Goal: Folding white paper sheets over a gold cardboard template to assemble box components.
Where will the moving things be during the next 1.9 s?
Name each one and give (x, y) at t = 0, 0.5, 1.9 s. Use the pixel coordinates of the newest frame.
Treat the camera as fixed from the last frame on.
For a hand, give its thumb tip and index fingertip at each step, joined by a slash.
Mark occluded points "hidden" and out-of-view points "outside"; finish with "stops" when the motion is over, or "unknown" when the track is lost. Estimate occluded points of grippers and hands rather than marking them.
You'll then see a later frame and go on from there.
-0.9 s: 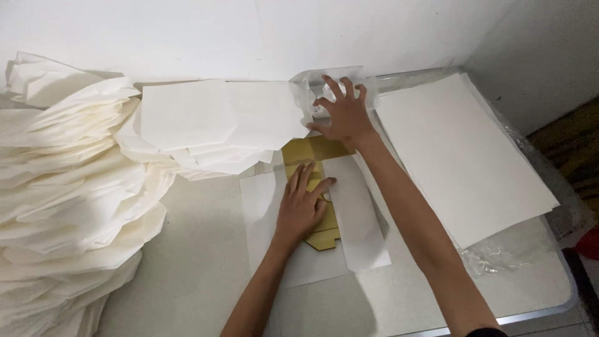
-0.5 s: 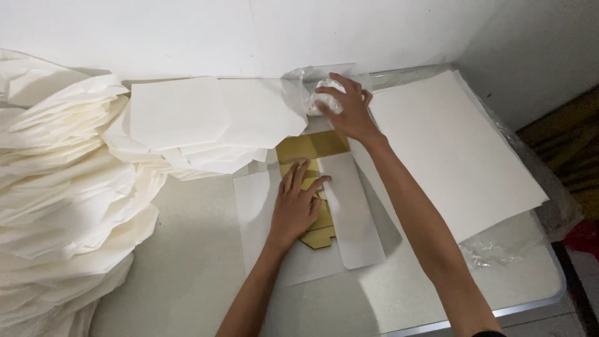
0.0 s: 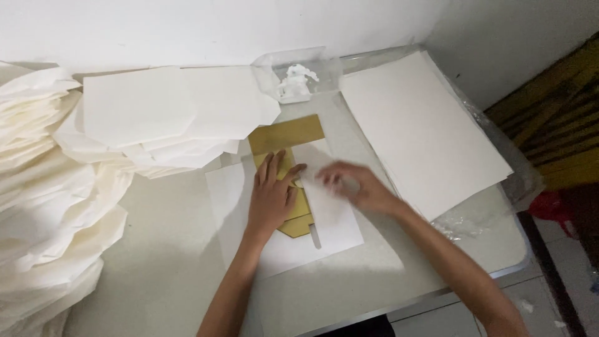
right hand: (329, 188)/(320, 182) (339, 219)/(318, 223) (326, 227)/(312, 207)

